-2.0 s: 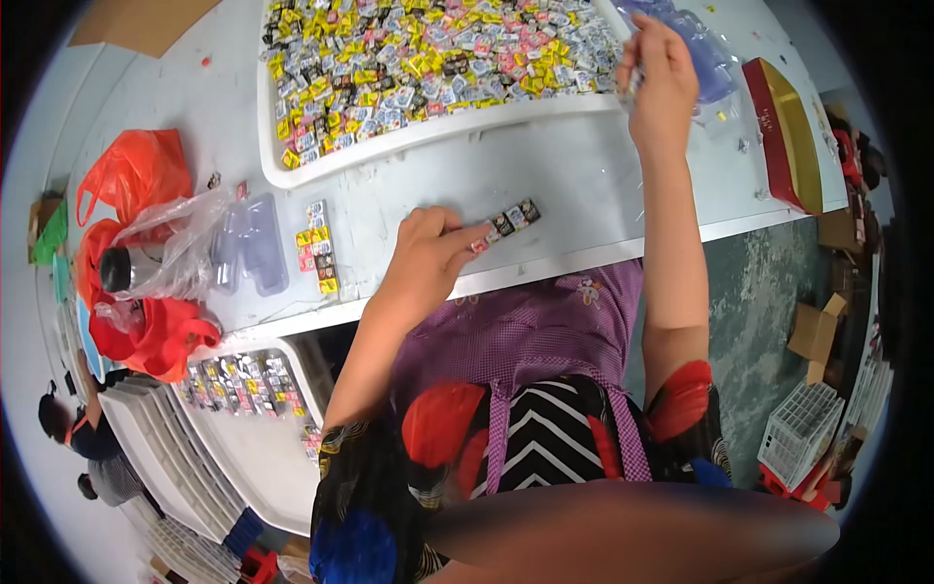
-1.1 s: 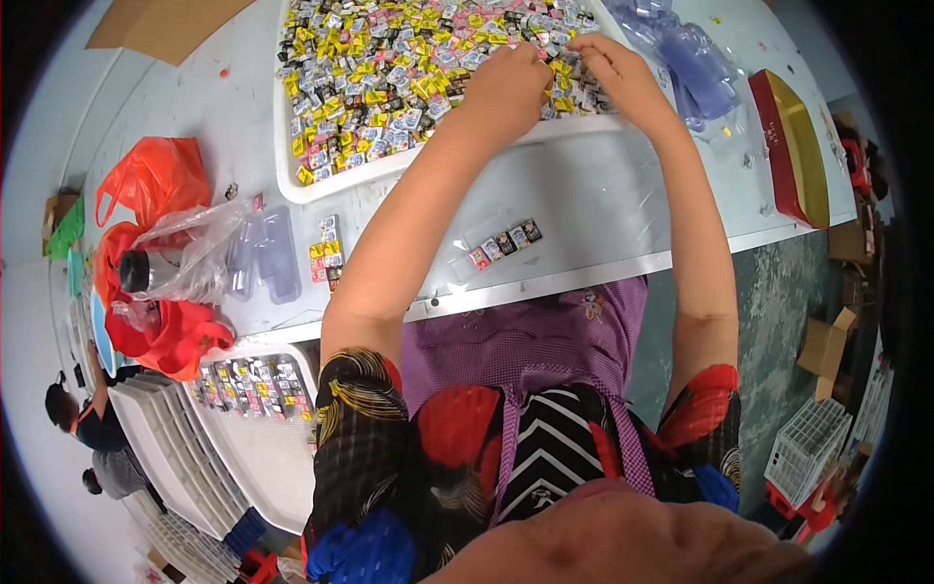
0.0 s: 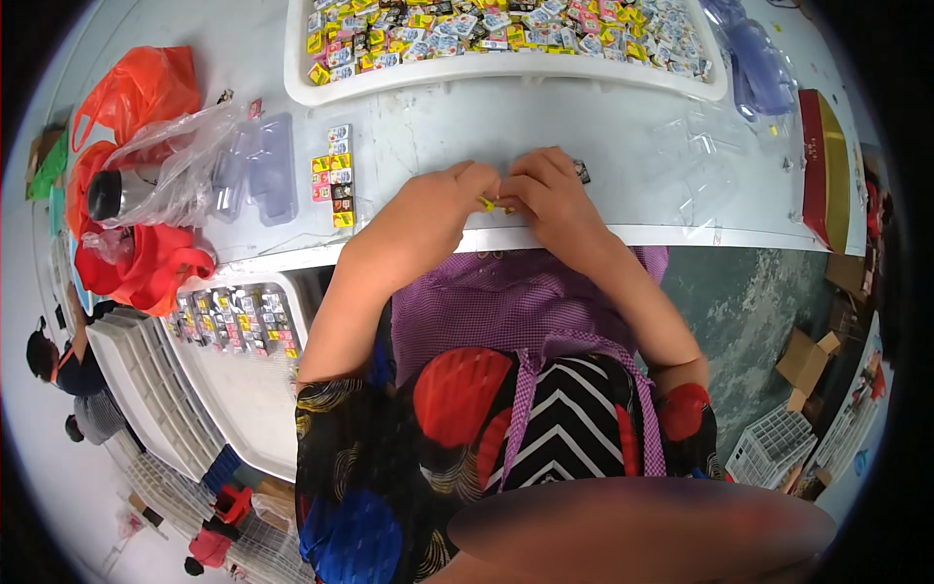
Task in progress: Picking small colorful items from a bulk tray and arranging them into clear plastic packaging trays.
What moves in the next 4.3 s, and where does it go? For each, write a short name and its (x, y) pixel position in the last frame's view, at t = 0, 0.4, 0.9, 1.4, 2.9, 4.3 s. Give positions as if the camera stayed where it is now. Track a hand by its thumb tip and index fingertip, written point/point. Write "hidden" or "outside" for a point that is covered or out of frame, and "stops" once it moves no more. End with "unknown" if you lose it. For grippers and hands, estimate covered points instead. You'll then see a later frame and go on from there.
left hand: (479, 204)/(481, 188) (489, 201)/(493, 199) (494, 199)/(489, 197) (488, 264)/(495, 212) (463, 31)/(467, 15) (512, 184)/(504, 153)
right hand: (512, 202)/(501, 192) (520, 236)/(507, 200) (509, 251)/(505, 207) (509, 258)/(507, 210) (528, 24)/(532, 4) (542, 163)/(534, 157)

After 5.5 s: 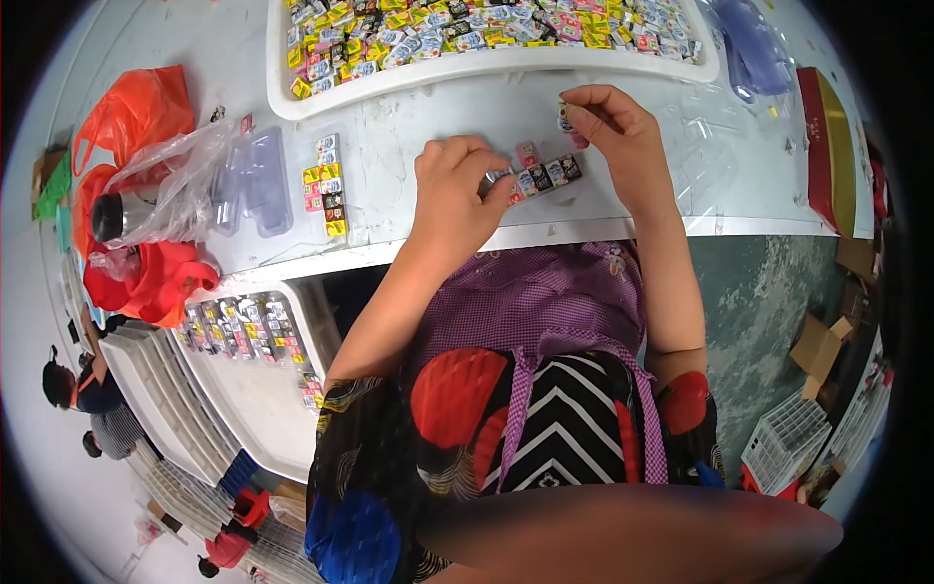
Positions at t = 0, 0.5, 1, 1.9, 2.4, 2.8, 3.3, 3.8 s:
clear plastic packaging tray: (531, 178) (531, 178) (531, 178) (531, 178) (531, 178) (509, 178) (518, 180) (494, 193)
small white wrapped item: (565, 115) (592, 116) (564, 151) (511, 135) (625, 116) (622, 135) stops
small pink wrapped item: (579, 139) (588, 143) (549, 179) (519, 166) (505, 161) hidden hidden hidden
left hand: (504, 185)/(504, 171) (500, 177)/(501, 166) (528, 170)/(529, 153) (496, 144)/(506, 110) (492, 164)/(498, 147) (492, 170)/(508, 153) (496, 187)/(512, 152) (468, 196)/(472, 152)
right hand: (567, 112)/(558, 100) (602, 109)/(588, 96) (582, 138)/(560, 128) (524, 134)/(524, 120) (593, 134)/(591, 109) (521, 198)/(518, 164) (530, 194)/(511, 157) (489, 221)/(491, 161)

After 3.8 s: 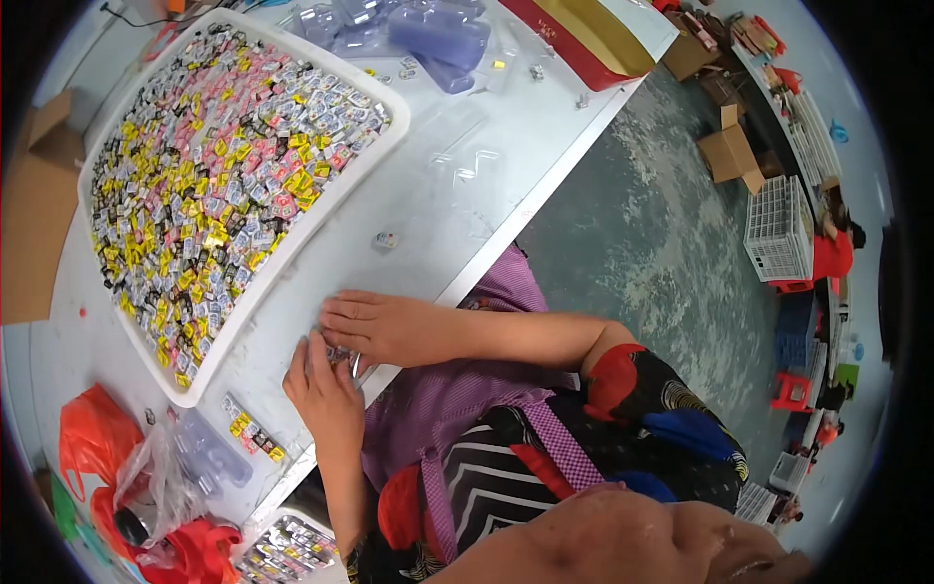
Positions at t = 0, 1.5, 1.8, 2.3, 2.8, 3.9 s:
clear plastic packaging tray: (343, 355) (339, 342) (338, 343) (315, 338) (252, 416) (243, 430)
left hand: (338, 364)/(311, 336) (320, 330)/(310, 327) (318, 333)/(313, 336) (288, 347)/(284, 351) (246, 444)/(249, 451) (401, 327)/(395, 295)
right hand: (361, 372)/(326, 332) (372, 343)/(327, 326) (372, 343)/(331, 327) (374, 322)/(341, 291) (374, 322)/(342, 292) (456, 306)/(440, 294)

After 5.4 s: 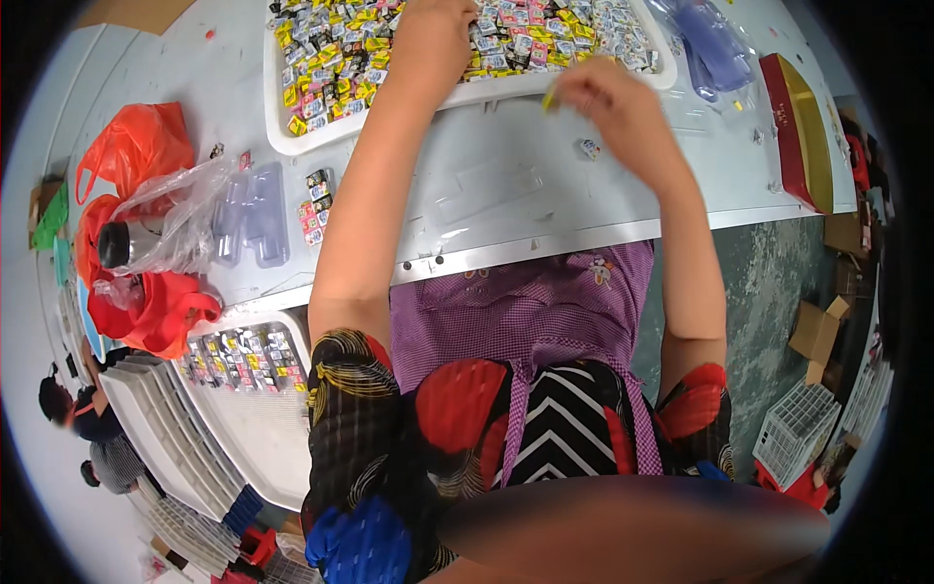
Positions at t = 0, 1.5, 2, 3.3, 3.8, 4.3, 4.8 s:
clear plastic packaging tray: (489, 197) (489, 197) (489, 197) (489, 197) (489, 197) (524, 195) (527, 203)
small white wrapped item: hidden hidden hidden (578, 180) (563, 185) (563, 201) (567, 196)
small pink wrapped item: hidden (565, 186) (560, 182) (560, 182) (560, 182) (501, 205) hidden
small yellow wrapped item: (550, 99) (540, 186) stops
left hand: (463, 18)/(470, 23) (494, 195)/(494, 157) (483, 201)/(494, 169) (471, 207)/(483, 192) (468, 214)/(477, 192) (497, 215)/(502, 195) (511, 227)/(512, 211)
right hand: (565, 94)/(560, 86) (562, 165)/(556, 149) (575, 166)/(562, 148) (510, 222)/(498, 201) (570, 206)/(560, 175) (565, 214)/(559, 185) (552, 217)/(547, 190)

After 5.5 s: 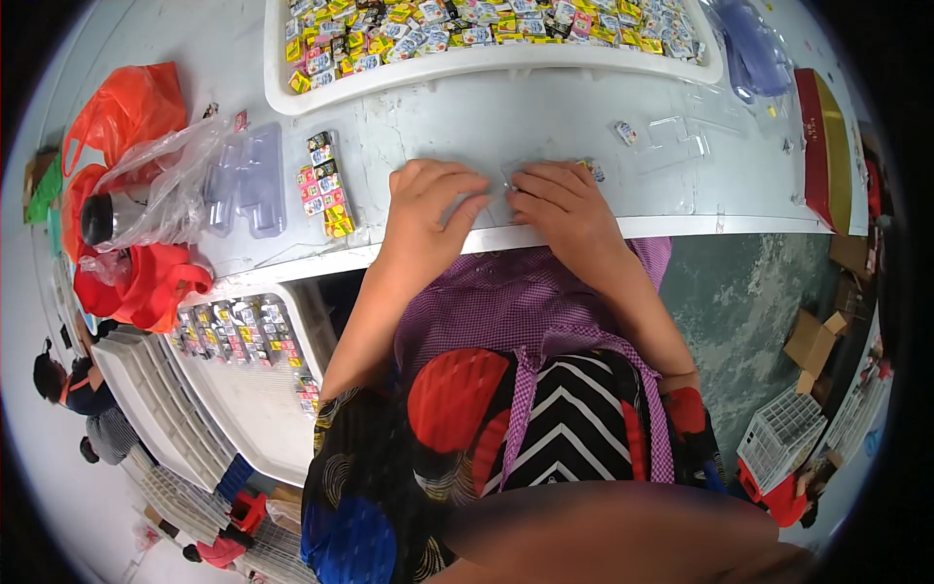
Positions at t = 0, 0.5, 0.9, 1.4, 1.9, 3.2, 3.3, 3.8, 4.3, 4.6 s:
small pink wrapped item: hidden hidden hidden hidden hidden (590, 83) (600, 115) (495, 206) (492, 203) (490, 201)
left hand: (476, 202)/(479, 184) (479, 206)/(482, 187) (478, 204)/(480, 186) (479, 206)/(478, 184) (482, 202)/(479, 182) (476, 196)/(480, 177) (477, 197)/(481, 179) (476, 196)/(479, 186) (472, 196)/(477, 186) (498, 234)/(501, 193)
right hand: (523, 222)/(514, 199) (562, 204)/(546, 186) (622, 138)/(609, 111) (510, 212)/(507, 198) (514, 206)/(510, 193) (603, 80)/(603, 67) (605, 111)/(605, 100) (503, 208)/(502, 203) (511, 203)/(504, 201) (564, 209)/(553, 177)

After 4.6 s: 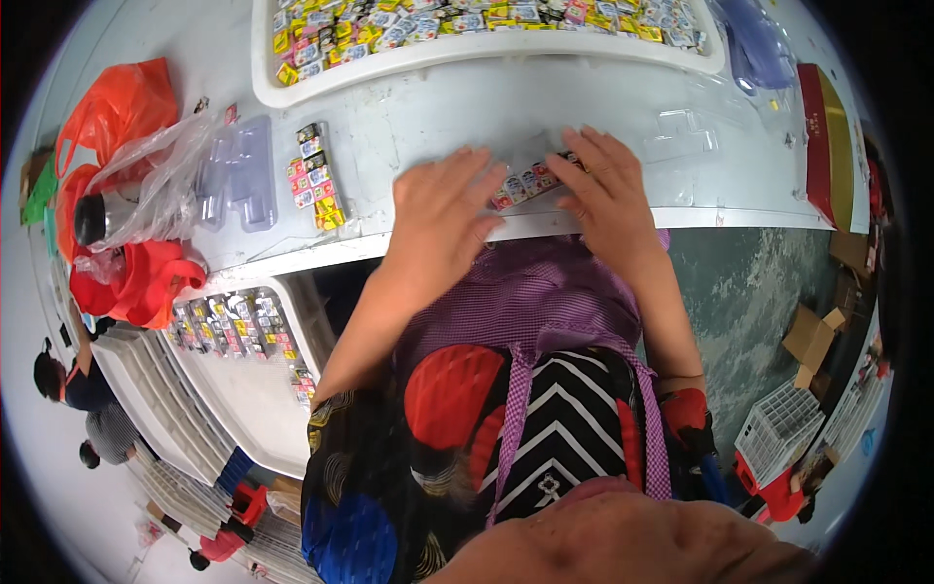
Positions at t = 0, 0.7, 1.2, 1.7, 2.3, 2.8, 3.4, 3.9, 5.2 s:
small yellow wrapped item: hidden hidden hidden (648, 76) (540, 147) (539, 152) (540, 148) (540, 148) hidden
small yellow wrapped item: hidden hidden hidden hidden (493, 130) (487, 99) hidden hidden hidden
left hand: (493, 222)/(496, 179) (482, 228)/(497, 173) outside outside (483, 129)/(496, 113) (470, 95)/(471, 83) outside/(561, 2) (518, 80)/(530, 62) (491, 157)/(491, 139)
right hand: (561, 196)/(550, 162) (556, 205)/(565, 146) (602, 17)/(598, 8) (641, 79)/(637, 62) (537, 148)/(534, 136) (545, 145)/(538, 135) (642, 65)/(646, 41) (620, 17)/(618, 9) (526, 156)/(506, 145)

